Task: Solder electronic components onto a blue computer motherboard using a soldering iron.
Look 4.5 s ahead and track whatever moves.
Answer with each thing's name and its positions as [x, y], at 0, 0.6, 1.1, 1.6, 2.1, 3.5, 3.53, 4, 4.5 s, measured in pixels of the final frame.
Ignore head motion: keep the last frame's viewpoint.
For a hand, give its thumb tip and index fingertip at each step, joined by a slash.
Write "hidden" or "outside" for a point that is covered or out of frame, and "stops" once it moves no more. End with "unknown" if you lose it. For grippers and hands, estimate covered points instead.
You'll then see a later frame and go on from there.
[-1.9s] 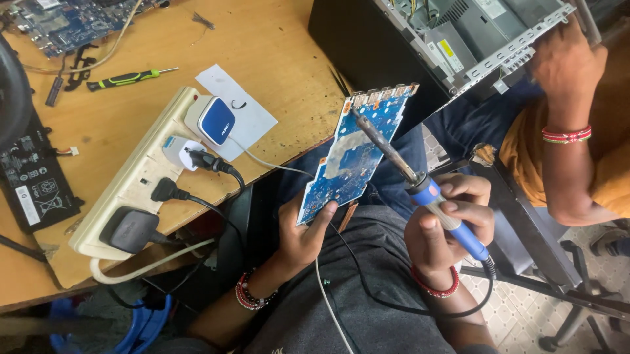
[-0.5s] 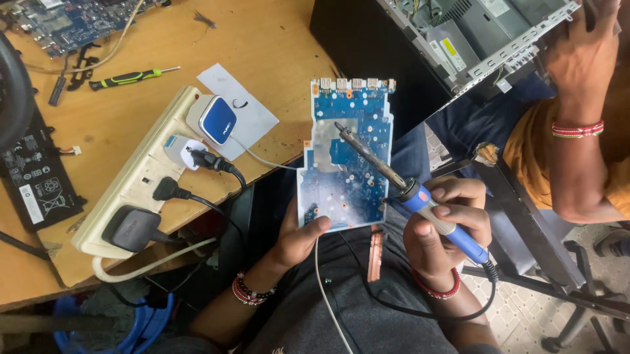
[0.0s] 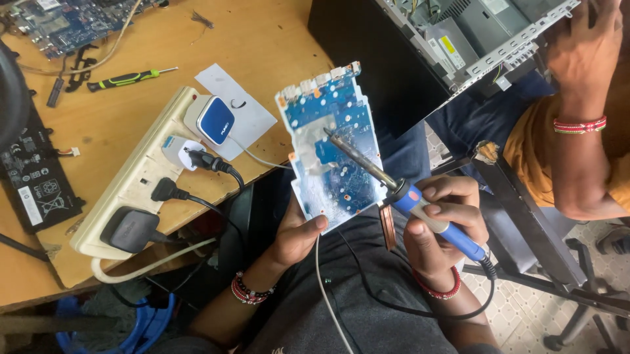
blue computer motherboard: [333, 148] [328, 172] [323, 171] [328, 169] [330, 169] stops
blue-handled soldering iron: [406, 197] [393, 195] [371, 199] [366, 211] [367, 209] [373, 204] stops
left hand: [323, 219]/[325, 169] [346, 232]/[352, 202] [354, 241]/[356, 207] [353, 233]/[355, 206] [353, 233]/[358, 211] [352, 233]/[355, 216] [352, 233]/[356, 215] [351, 233]/[353, 211] [352, 233]/[352, 208]
right hand: [413, 226]/[431, 210] [397, 223]/[413, 216] [385, 234]/[392, 209] [388, 239]/[392, 220] [389, 236]/[389, 217] [396, 231]/[397, 213] [396, 232]/[397, 213] [387, 240]/[390, 222] [392, 237]/[396, 220]

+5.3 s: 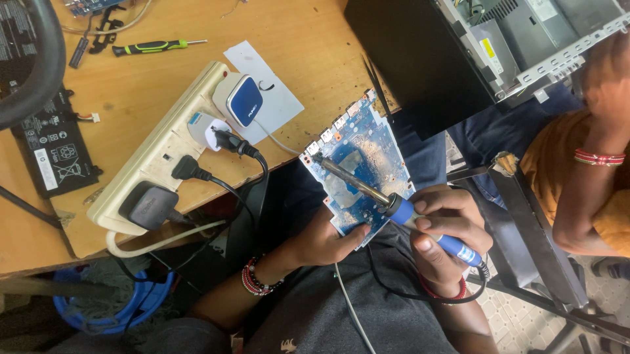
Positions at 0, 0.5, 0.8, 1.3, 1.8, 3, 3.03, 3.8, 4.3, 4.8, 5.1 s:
right hand: [418, 241]/[420, 223] [420, 240]/[422, 222] [421, 241]/[424, 223] [422, 242]/[425, 224] [424, 242]/[427, 224] [427, 238]/[429, 220] [427, 238]/[429, 221] [431, 241]/[432, 222] [431, 241]/[430, 222] [418, 242]/[422, 227] [413, 244]/[418, 229]

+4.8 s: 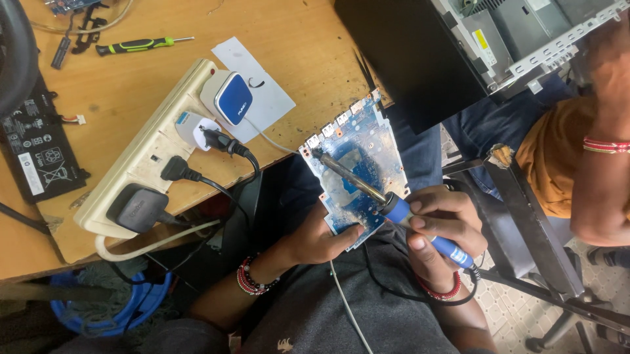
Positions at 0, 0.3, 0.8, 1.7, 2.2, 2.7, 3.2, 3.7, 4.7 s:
blue-handled soldering iron: [396, 208] [393, 210] [393, 211] [390, 215] [396, 213] [397, 213] [395, 214] [395, 220] [391, 225]
left hand: [361, 231]/[370, 203] [361, 230]/[367, 199] [361, 228]/[365, 195] [361, 227]/[364, 198] [360, 226]/[363, 192] [359, 226]/[364, 196] stops
right hand: [413, 239]/[417, 224] [408, 241]/[413, 226] [402, 243]/[410, 233] [397, 250]/[407, 240] [400, 249]/[412, 238] [404, 248]/[415, 235] [404, 249]/[414, 236] [413, 256]/[420, 234] [416, 263]/[426, 237]

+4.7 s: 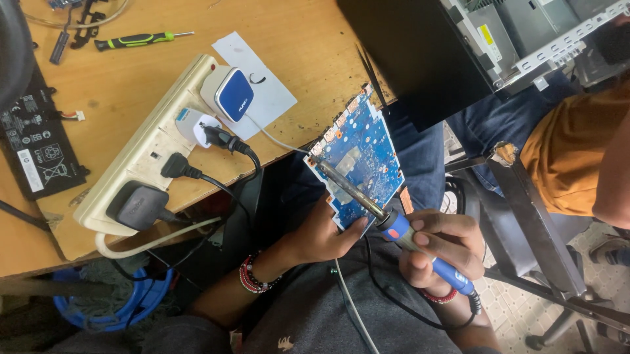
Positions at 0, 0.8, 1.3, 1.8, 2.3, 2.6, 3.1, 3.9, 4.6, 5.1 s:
blue-handled soldering iron: [394, 225] [394, 226] [395, 226] [395, 223] [399, 225] [396, 224] [394, 222] [396, 219] [395, 219] [403, 210]
right hand: [419, 264]/[429, 238] [416, 266]/[430, 240] [419, 264]/[430, 240] [424, 263]/[430, 237] [427, 256]/[431, 243] [418, 254]/[423, 239] [415, 253]/[419, 237] [420, 255]/[423, 234] [433, 253]/[427, 226] [444, 254]/[431, 221]

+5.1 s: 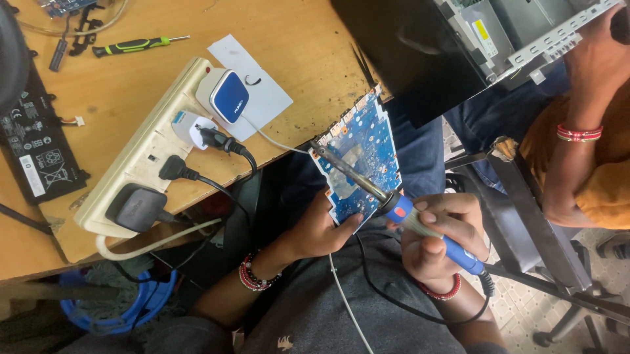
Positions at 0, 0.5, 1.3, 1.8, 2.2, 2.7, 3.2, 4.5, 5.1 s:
blue-handled soldering iron: [398, 207] [396, 209] [397, 218] [396, 217] [396, 216] [395, 212] [396, 214] [397, 212] [409, 218]
right hand: [439, 251]/[427, 218] [428, 248]/[430, 223] [424, 247]/[428, 235] [424, 248]/[427, 233] [426, 249]/[427, 231] [426, 251]/[426, 231] [428, 250]/[428, 230] [433, 244]/[428, 227] [442, 254]/[440, 235]

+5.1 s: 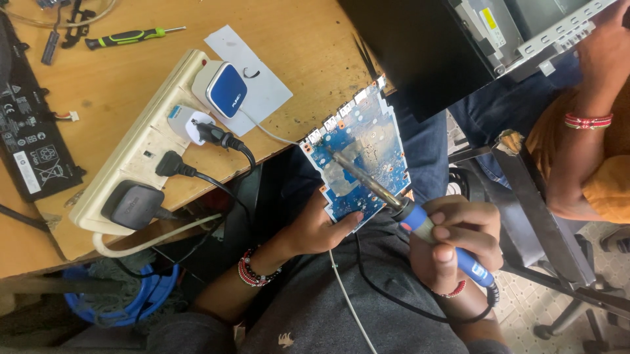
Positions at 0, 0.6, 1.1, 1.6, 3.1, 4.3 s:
blue-handled soldering iron: [411, 215] [421, 206] [420, 203] [425, 194] [398, 210] [395, 211]
right hand: [445, 252]/[442, 233] [449, 255]/[454, 227] [442, 259]/[443, 225] [436, 248]/[444, 221] [411, 244]/[431, 234] [401, 243]/[420, 238]

